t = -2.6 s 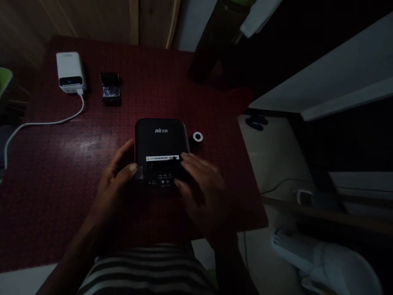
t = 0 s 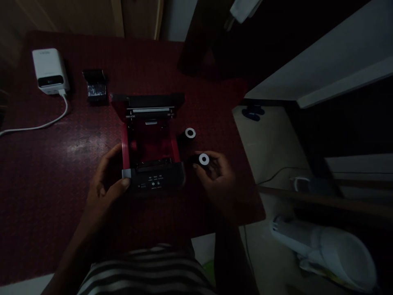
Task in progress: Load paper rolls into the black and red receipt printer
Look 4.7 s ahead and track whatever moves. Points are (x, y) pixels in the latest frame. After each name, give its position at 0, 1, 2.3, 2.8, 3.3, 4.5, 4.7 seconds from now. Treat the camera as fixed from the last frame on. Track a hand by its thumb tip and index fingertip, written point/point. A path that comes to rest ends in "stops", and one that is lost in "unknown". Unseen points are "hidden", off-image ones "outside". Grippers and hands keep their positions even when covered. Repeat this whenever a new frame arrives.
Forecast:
black-wrapped paper roll: (203, 161) (193, 157) (190, 153) stops
black-wrapped paper roll: (190, 134) (190, 134) (238, 130) (150, 145) (153, 145) hidden hidden
left hand: (134, 173)/(124, 144) (127, 162)/(125, 144) (125, 163)/(126, 149) (123, 166)/(125, 150) (123, 167)/(125, 150) (125, 129)/(127, 134) (134, 150)/(118, 127)
right hand: (196, 165)/(201, 157) (187, 160)/(191, 152) (214, 140)/(225, 125) (158, 150)/(146, 149) (153, 141)/(145, 148) (162, 174)/(150, 172) (166, 173)/(153, 172)

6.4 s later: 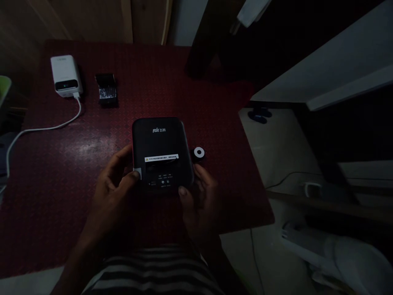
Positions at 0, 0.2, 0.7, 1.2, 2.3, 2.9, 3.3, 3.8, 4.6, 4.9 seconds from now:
black-wrapped paper roll: (198, 153) (198, 153) (198, 153) (198, 153) (198, 153) (198, 153) (199, 154) (186, 155) (158, 146) (158, 146)
black-wrapped paper roll: hidden (160, 148) (160, 148) (159, 146) (205, 121) (194, 128) stops
left hand: (142, 166)/(137, 146) (142, 166)/(137, 146) (141, 169)/(134, 146) (145, 175)/(134, 146) (145, 174)/(134, 147) (145, 173)/(135, 146) (144, 173)/(135, 146) (145, 173)/(135, 146) (145, 175)/(135, 147) (119, 151)/(120, 132)
right hand: (178, 189)/(192, 167) (178, 188)/(191, 165) (186, 153)/(171, 146) (156, 140)/(148, 143) (195, 127)/(202, 118) (195, 141)/(194, 125) (195, 160)/(195, 149) (188, 162)/(180, 148) (160, 146)/(150, 150) (155, 160)/(147, 162)

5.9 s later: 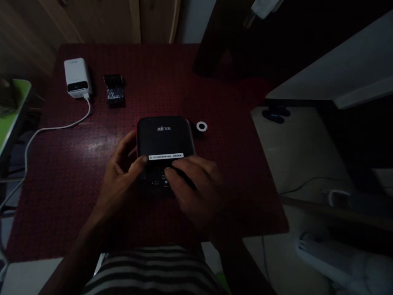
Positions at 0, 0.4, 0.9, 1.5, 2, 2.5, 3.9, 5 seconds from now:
black-wrapped paper roll: (164, 146) (164, 146) (164, 146) (164, 146) (164, 146) (163, 146) (205, 169) (205, 169)
black-wrapped paper roll: (201, 128) (201, 128) (201, 128) (201, 128) (201, 128) (201, 128) (201, 128) (162, 144)
left hand: (151, 151)/(141, 130) (151, 152)/(142, 132) (142, 170)/(139, 146) (144, 167)/(144, 146) (143, 170)/(140, 146) (149, 173)/(139, 146) stops
right hand: (174, 172)/(164, 172) (168, 172)/(164, 168) (192, 185)/(196, 163) (186, 186)/(189, 164) (190, 156)/(176, 148) (165, 143)/(153, 142) (210, 145)/(208, 131) (167, 147)/(159, 148)

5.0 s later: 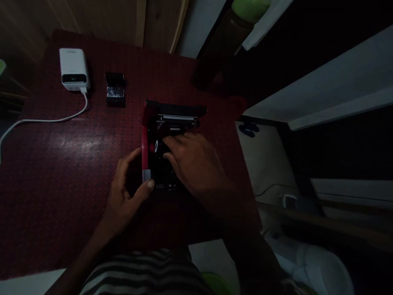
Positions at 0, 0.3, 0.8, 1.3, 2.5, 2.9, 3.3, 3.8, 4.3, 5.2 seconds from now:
black-wrapped paper roll: (165, 148) (167, 150) (168, 151) hidden hidden hidden hidden (170, 152) (165, 152) (217, 137)
left hand: (153, 177)/(143, 149) (154, 177)/(143, 149) (144, 162)/(138, 142) (154, 131)/(151, 136) (149, 167)/(143, 146) (149, 167)/(141, 147) (151, 164)/(143, 145) (147, 166)/(142, 146) stops
right hand: (169, 151)/(160, 152) (165, 148)/(157, 149) (171, 168)/(153, 163) (185, 173)/(170, 172) (195, 180)/(200, 154) (195, 182)/(200, 156) (210, 173)/(209, 154) (196, 166)/(188, 156) (165, 148)/(155, 146) (206, 140)/(212, 136)

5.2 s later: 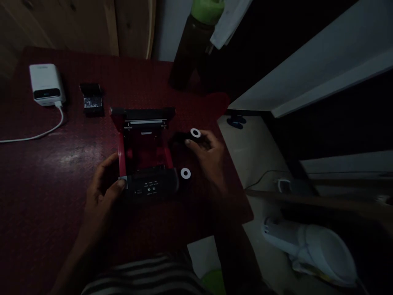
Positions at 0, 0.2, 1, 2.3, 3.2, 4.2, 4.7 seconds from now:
black-wrapped paper roll: (185, 175) (185, 175) (184, 175) (146, 153) (143, 156) hidden hidden
black-wrapped paper roll: (194, 135) (182, 139) stops
left hand: (124, 174)/(119, 154) (125, 173)/(120, 155) (125, 175)/(120, 155) (125, 176)/(121, 156) (116, 149)/(112, 133) (131, 150)/(116, 131) (133, 163)/(123, 146)
right hand: (185, 140)/(191, 135) (175, 143)/(179, 138) (185, 178)/(182, 169) (148, 153)/(142, 155) (153, 165)/(147, 172) (157, 185)/(146, 182) (151, 180)/(149, 179)

